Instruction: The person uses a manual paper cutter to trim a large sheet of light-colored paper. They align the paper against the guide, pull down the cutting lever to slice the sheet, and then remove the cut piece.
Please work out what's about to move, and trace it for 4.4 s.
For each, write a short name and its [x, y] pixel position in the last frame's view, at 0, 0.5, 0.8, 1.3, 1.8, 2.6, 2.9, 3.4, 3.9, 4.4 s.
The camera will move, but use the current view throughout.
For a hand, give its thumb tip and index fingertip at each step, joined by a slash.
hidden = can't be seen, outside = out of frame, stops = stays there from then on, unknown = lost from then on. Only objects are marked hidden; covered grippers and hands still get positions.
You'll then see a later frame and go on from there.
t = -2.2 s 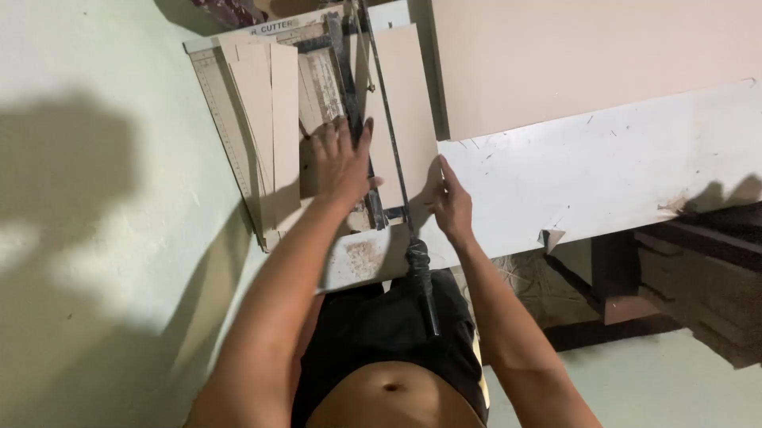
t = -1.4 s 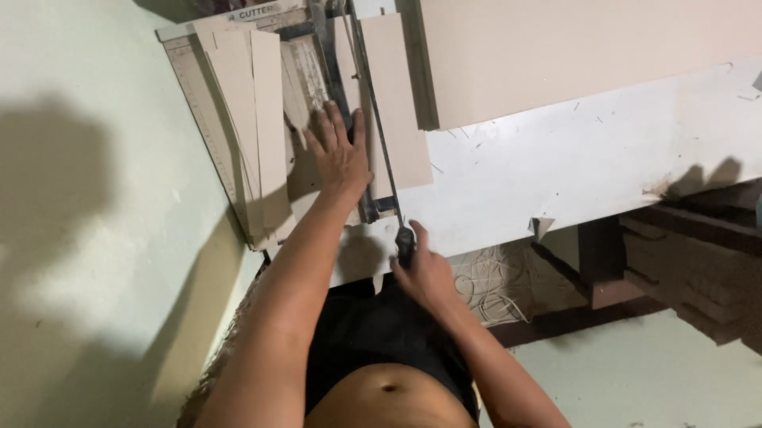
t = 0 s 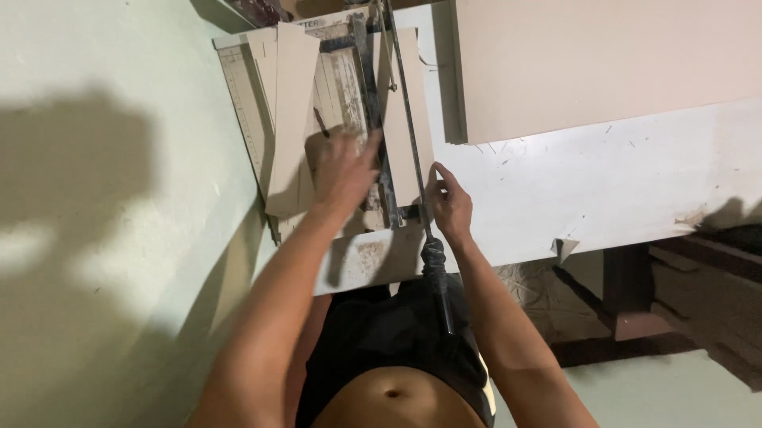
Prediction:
narrow beige paper sheet: [402, 117] [419, 114] [419, 114] [419, 114] [422, 120] [392, 116] [398, 112] [400, 117] [400, 117] [352, 180]
stack of beige paper strips: [286, 125] [286, 125] [286, 125] [286, 125] [292, 109] [286, 121] stops
beige paper strip: hidden hidden [397, 120] [365, 126] hidden hidden hidden hidden hidden hidden
left hand: [379, 173]/[376, 130] [397, 176]/[378, 130] [395, 179]/[386, 117] [382, 210]/[384, 211] [336, 132]/[269, 79] [342, 130]/[320, 90] [394, 175]/[384, 120] [392, 177]/[385, 115] [394, 176]/[383, 117] [385, 230]/[386, 224]
right hand: [435, 192]/[436, 165] [420, 271]/[456, 208] [423, 261]/[434, 223] [442, 176]/[448, 173] [433, 164]/[442, 161] [413, 164]/[412, 160] [416, 163]/[412, 158] [412, 266]/[431, 238] [426, 270]/[445, 236] [471, 274]/[481, 240]

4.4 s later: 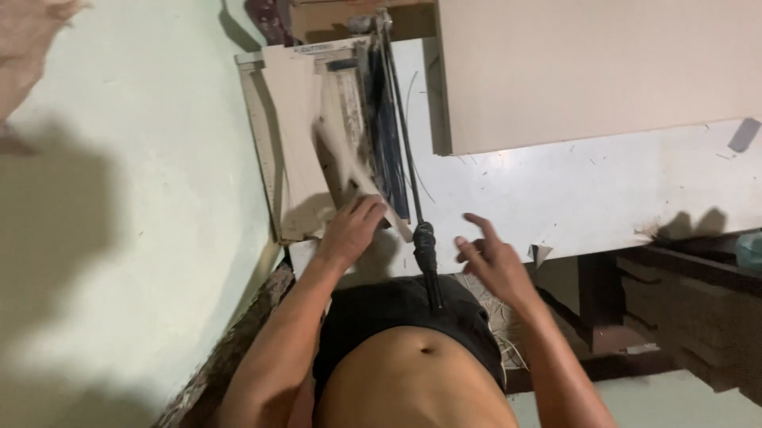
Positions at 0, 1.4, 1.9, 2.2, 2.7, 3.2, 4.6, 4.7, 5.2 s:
paper cutter lever with black handle: [416, 190] [416, 190] [416, 190] [416, 190] [416, 190] [416, 190] [416, 190] [416, 190] [404, 180]
large beige paper sheet: [595, 69] [595, 69] [595, 69] [595, 69] [630, 65] [614, 75] [532, 103] stops
stack of beige paper strips: [298, 137] [301, 115] [299, 129] [300, 123] [300, 132] stops
left hand: [382, 217]/[383, 211] [328, 118]/[273, 86] [315, 194]/[283, 182] [334, 180]/[282, 172] [481, 121]/[451, 102] [468, 118]/[454, 98] [390, 182]/[382, 118] [383, 173]/[383, 115] [380, 174]/[381, 119]
right hand: [456, 243]/[465, 219] [469, 229]/[478, 220] [457, 232]/[463, 227] [469, 224]/[477, 216] [515, 122]/[511, 147] [515, 170]/[517, 176] [434, 188]/[426, 198] [428, 199]/[429, 220] [411, 250]/[417, 219]

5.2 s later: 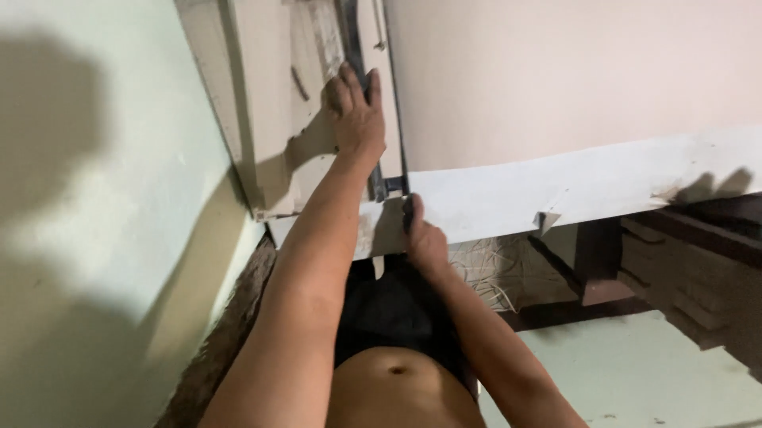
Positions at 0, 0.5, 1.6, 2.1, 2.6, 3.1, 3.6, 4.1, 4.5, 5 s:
paper cutter lever with black handle: [401, 149] [413, 166] [413, 166] [413, 166] [413, 166] [402, 150] [407, 163] stops
large beige paper sheet: [571, 74] [571, 74] [609, 64] [602, 88] [595, 82] [595, 82] [595, 82] [602, 103] [592, 89] [612, 81]
stack of beige paper strips: [264, 97] [264, 97] [269, 72] [256, 88] stops
beige paper strip: [383, 83] [372, 104] hidden hidden hidden hidden hidden hidden hidden hidden
beige paper strip: hidden hidden hidden hidden hidden [387, 80] [361, 96] [245, 76] hidden hidden
left hand: [373, 143]/[372, 71] [400, 187]/[392, 173] [290, 115]/[241, 92] [307, 127]/[271, 91] [379, 148]/[370, 83] [379, 146]/[372, 76] [375, 178]/[364, 188] [272, 164]/[274, 171] [388, 147]/[381, 84] [381, 149]/[377, 80]
right hand: [410, 230]/[417, 195] [445, 199]/[430, 188] [498, 155]/[501, 164] [460, 170]/[457, 171] [447, 175]/[444, 191] [403, 233]/[416, 202] [487, 181]/[492, 181] [478, 187]/[478, 195] [465, 169]/[461, 171] [396, 265]/[430, 211]

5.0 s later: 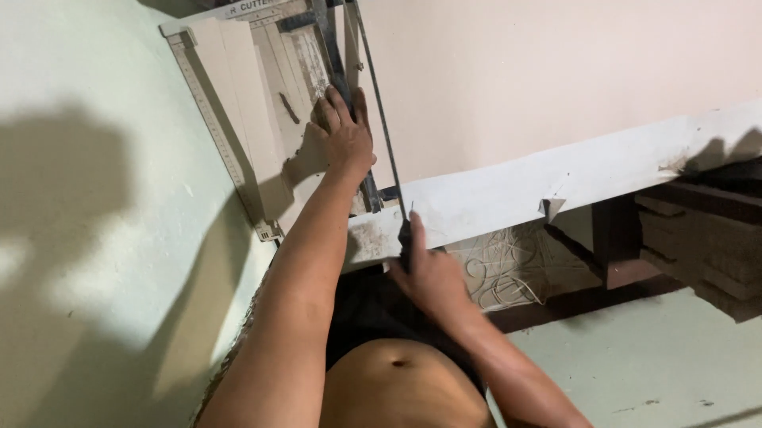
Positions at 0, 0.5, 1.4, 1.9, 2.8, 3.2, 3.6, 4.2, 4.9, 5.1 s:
large beige paper sheet: [560, 74] [560, 74] [577, 75] [570, 75] [579, 76] [581, 71] [571, 79] [579, 67] stops
beige paper strip: hidden [365, 104] [247, 113] hidden hidden hidden hidden hidden hidden hidden
beige paper strip: hidden hidden hidden hidden [365, 104] [247, 115] hidden hidden hidden hidden
beige paper strip: hidden hidden hidden hidden hidden hidden hidden [366, 98] [288, 126] [249, 125]
left hand: [369, 159]/[356, 96] [378, 131]/[387, 129] [303, 172]/[309, 161] [377, 168]/[358, 103] [387, 171]/[390, 157] [288, 187]/[292, 195] [376, 167]/[362, 121] [371, 164]/[357, 102] [322, 195]/[324, 204] [283, 179]/[293, 167]
right hand: [392, 268]/[419, 213] [427, 235]/[424, 219] [490, 173]/[494, 176] [460, 169]/[460, 170] [423, 256]/[437, 220] [490, 170]/[492, 175] [458, 174]/[459, 171] [407, 248]/[416, 208] [457, 208]/[455, 199] [480, 180]/[484, 179]

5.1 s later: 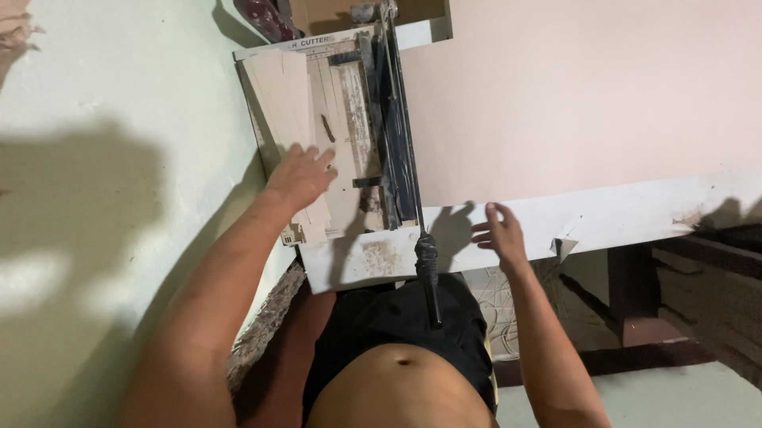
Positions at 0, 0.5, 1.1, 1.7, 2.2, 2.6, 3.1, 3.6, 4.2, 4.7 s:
large beige paper sheet: [586, 109] [581, 131] [584, 115] [584, 115] [584, 115] [581, 120] [561, 112] [564, 105] [577, 104] [555, 117]
beige paper strip: hidden hidden hidden [397, 128] [380, 147] [295, 135] hidden hidden hidden hidden
beige paper strip: hidden hidden hidden hidden hidden hidden hidden [398, 119] [316, 140] hidden
left hand: [314, 182]/[323, 173] [307, 124]/[268, 82] [394, 172]/[385, 118] [392, 176]/[386, 118] [388, 195]/[381, 202] [319, 188]/[323, 181] [399, 181]/[388, 129] [393, 183]/[390, 126] [338, 209]/[336, 220] [327, 178]/[340, 177]
right hand: [489, 202]/[494, 205] [497, 212]/[501, 217] [450, 212]/[453, 216] [419, 262]/[427, 228] [467, 233]/[462, 227] [486, 198]/[486, 202] [464, 193]/[460, 204] [421, 256]/[431, 225] [500, 185]/[504, 193] [474, 195]/[478, 196]

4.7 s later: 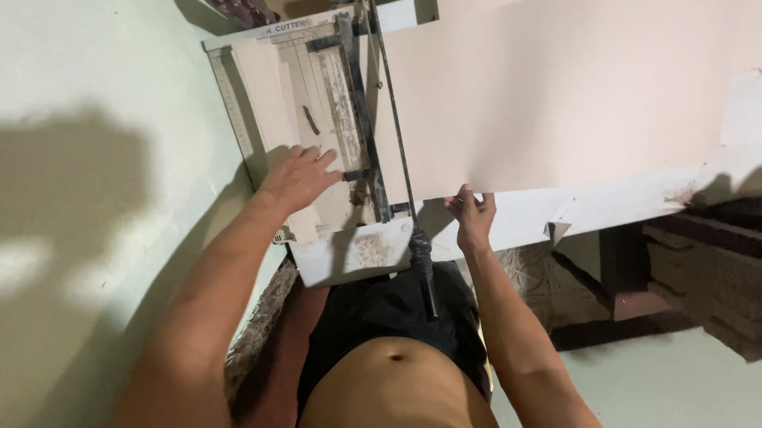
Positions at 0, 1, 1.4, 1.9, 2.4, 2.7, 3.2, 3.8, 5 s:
paper cutter lever with black handle: [407, 181] [405, 178] [408, 179] [408, 179] [408, 179] [404, 165] [410, 179] stops
large beige paper sheet: [548, 101] [556, 96] [556, 96] [537, 107] [546, 88] [546, 88] [546, 88] [525, 100] [534, 97]
beige paper strip: hidden [384, 112] [337, 134] hidden hidden hidden hidden hidden hidden
beige paper strip: hidden hidden hidden hidden hidden [382, 103] [348, 132] hidden hidden
left hand: [313, 174]/[327, 173] [384, 175]/[382, 120] [376, 205]/[370, 211] [359, 182]/[365, 149] [384, 173]/[376, 116] [383, 176]/[377, 117] [375, 197]/[375, 208] [388, 178]/[377, 126] [386, 170]/[398, 136]
right hand: [466, 185]/[470, 184] [405, 267]/[428, 223] [473, 205]/[471, 209] [463, 195]/[465, 194] [422, 233]/[436, 201] [415, 248]/[423, 218] [476, 192]/[473, 202] [463, 186]/[463, 187] [431, 252]/[441, 224]

